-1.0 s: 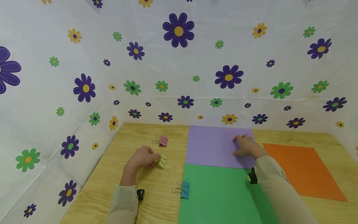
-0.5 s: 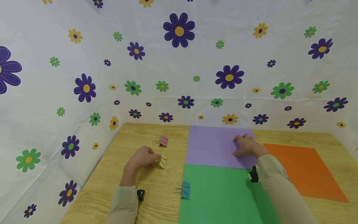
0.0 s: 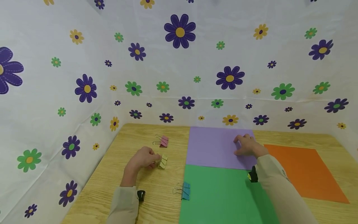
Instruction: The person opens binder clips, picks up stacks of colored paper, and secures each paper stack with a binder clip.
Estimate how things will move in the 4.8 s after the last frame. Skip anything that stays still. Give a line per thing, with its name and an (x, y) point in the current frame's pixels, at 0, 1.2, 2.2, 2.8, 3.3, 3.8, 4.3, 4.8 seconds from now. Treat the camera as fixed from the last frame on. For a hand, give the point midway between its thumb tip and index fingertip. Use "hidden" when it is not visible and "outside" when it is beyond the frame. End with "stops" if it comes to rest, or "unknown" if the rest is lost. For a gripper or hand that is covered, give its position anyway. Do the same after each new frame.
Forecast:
right hand: (225, 146) (231, 143) (231, 143) (230, 142) (232, 142) (232, 144) (234, 143) (234, 142)

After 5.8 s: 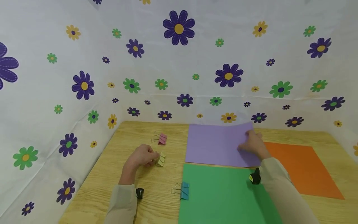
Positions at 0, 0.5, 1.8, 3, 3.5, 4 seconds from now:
right hand: (234, 139) (242, 139) (243, 137) (245, 140) stops

